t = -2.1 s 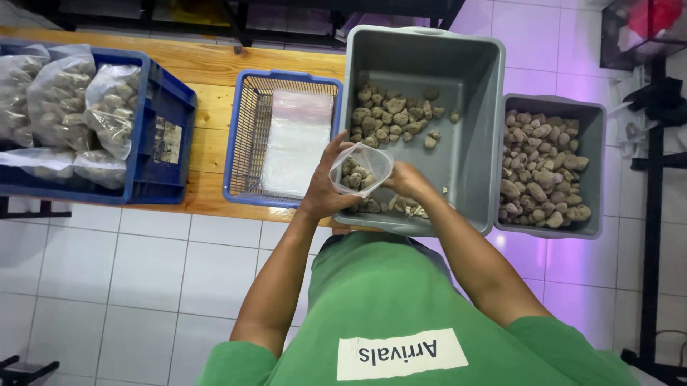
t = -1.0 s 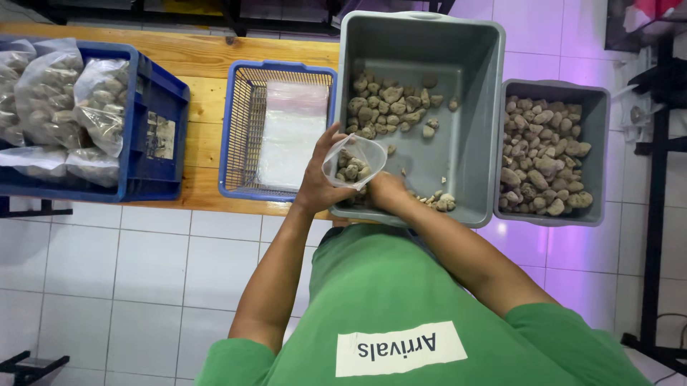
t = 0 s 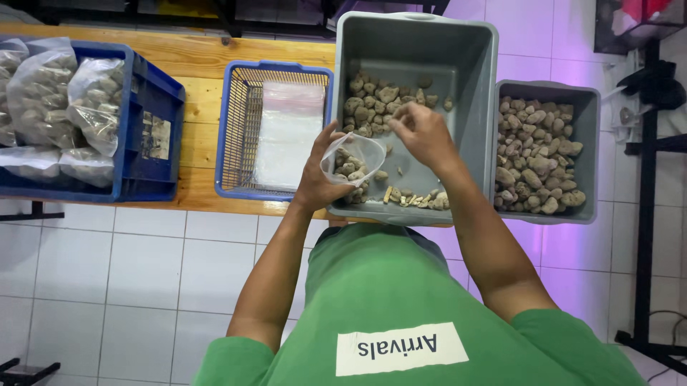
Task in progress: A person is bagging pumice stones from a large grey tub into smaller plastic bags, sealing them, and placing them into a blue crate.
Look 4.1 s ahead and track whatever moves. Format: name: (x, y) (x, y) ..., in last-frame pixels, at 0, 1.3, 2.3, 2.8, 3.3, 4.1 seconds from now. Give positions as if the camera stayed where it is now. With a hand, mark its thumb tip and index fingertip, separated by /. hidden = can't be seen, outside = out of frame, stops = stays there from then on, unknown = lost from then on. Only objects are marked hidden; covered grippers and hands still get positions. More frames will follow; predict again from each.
clear plastic zip bag of pumice stones: (352, 162) (349, 165) (380, 153) stops
left hand: (361, 187)/(332, 121) (362, 189)/(336, 125) (389, 171)/(372, 113) (387, 178)/(368, 114) (382, 181)/(364, 121) (387, 178)/(376, 113)
right hand: (393, 122)/(394, 118) (352, 168)/(349, 139) (400, 144)/(394, 135) (435, 118)/(438, 113) (425, 133)/(426, 124) (408, 144)/(416, 139)

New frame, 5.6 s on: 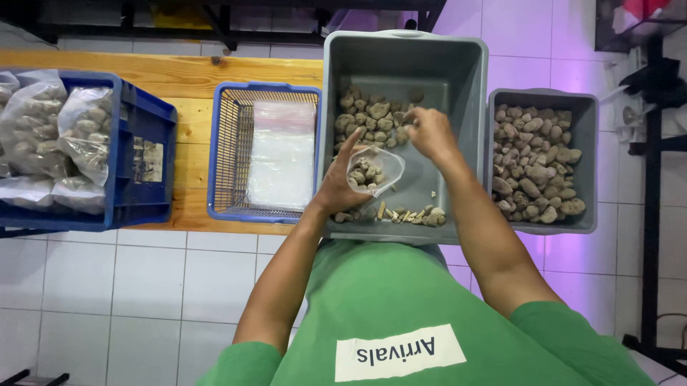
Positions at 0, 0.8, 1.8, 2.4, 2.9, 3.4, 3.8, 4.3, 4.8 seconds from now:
left hand: (381, 190)/(360, 127) (380, 197)/(356, 132) (379, 198)/(354, 134) (381, 199)/(355, 133) (381, 201)/(358, 134) stops
right hand: (407, 128)/(406, 117) (391, 175)/(391, 149) (393, 122)/(396, 112) (412, 121)/(421, 104) (404, 149)/(408, 143) (386, 159)/(391, 149) (429, 126)/(440, 109) (413, 165)/(424, 154) (389, 191)/(385, 159)

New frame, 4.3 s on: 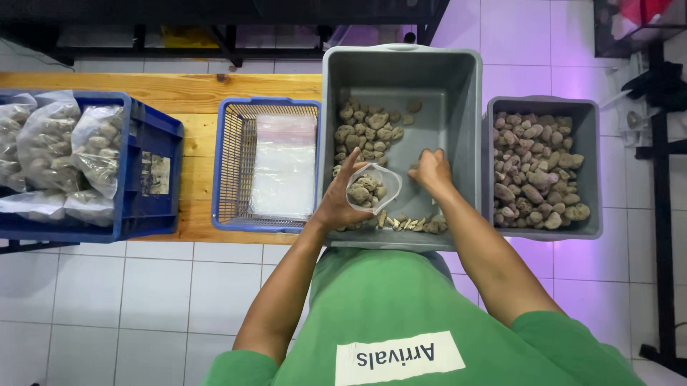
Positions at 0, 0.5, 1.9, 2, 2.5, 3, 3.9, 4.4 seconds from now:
right hand: (412, 173)/(423, 163) (384, 199)/(379, 168) (387, 166)/(392, 155) (389, 153)/(393, 141) (398, 153)/(395, 140) (391, 153)/(388, 140) (387, 191)/(374, 181) (373, 147)/(376, 130)

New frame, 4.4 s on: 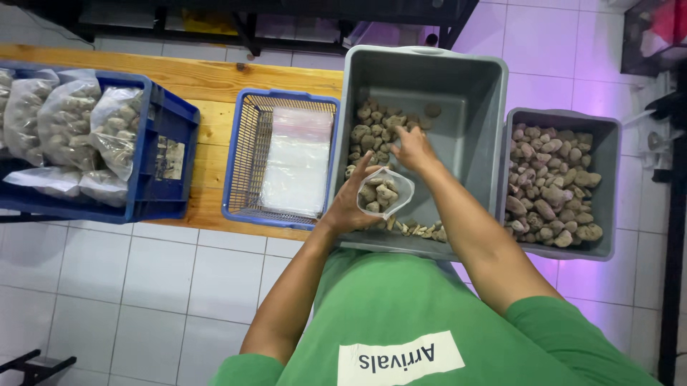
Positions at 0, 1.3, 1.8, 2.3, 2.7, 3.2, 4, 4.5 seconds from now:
clear plastic zip bag of pumice stones: (384, 193) (384, 195) (380, 197) (382, 198) (371, 200) (373, 199) (382, 196) (385, 195)
right hand: (390, 149)/(394, 132) (404, 171)/(405, 152) (402, 186)/(401, 174) (412, 180)/(410, 158) (375, 199)/(371, 196) (378, 189)/(370, 181) (396, 190)/(397, 154) (402, 130)/(402, 115)

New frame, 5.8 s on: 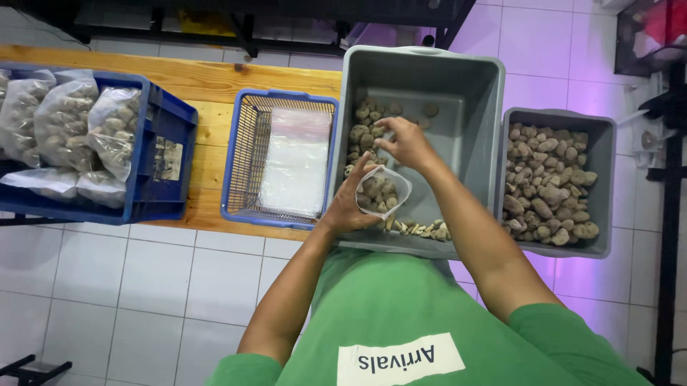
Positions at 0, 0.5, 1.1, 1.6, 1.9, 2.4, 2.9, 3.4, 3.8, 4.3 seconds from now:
right hand: (375, 141)/(377, 124) (376, 158)/(371, 141) (391, 193)/(396, 165) (414, 181)/(415, 174) (405, 195)/(415, 184) (396, 182)/(400, 166) (418, 175)/(413, 165) (392, 193)/(388, 175) (397, 177)/(392, 166) (404, 164)/(411, 148)

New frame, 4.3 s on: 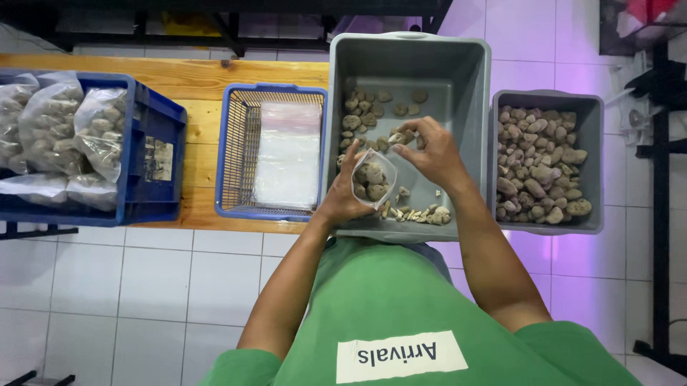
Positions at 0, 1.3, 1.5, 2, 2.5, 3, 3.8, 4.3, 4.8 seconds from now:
clear plastic zip bag of pumice stones: (374, 179) (373, 179) (373, 178) (373, 178) (372, 179) (373, 183) (403, 168) (407, 154) (405, 144)
left hand: (384, 208)/(356, 139) (386, 208)/(357, 138) (386, 210)/(356, 138) (383, 209)/(359, 139) (385, 211)/(361, 140) (377, 166)/(383, 139) (396, 190)/(384, 138) (413, 183)/(396, 135) (415, 168)/(398, 123)
right hand: (395, 147)/(400, 130) (387, 170)/(390, 151) (391, 150)/(392, 135) (401, 147)/(397, 133) (390, 185)/(381, 165) (373, 223)/(380, 211) (436, 164)/(433, 163) (443, 152)/(443, 152) (441, 140)/(438, 139)

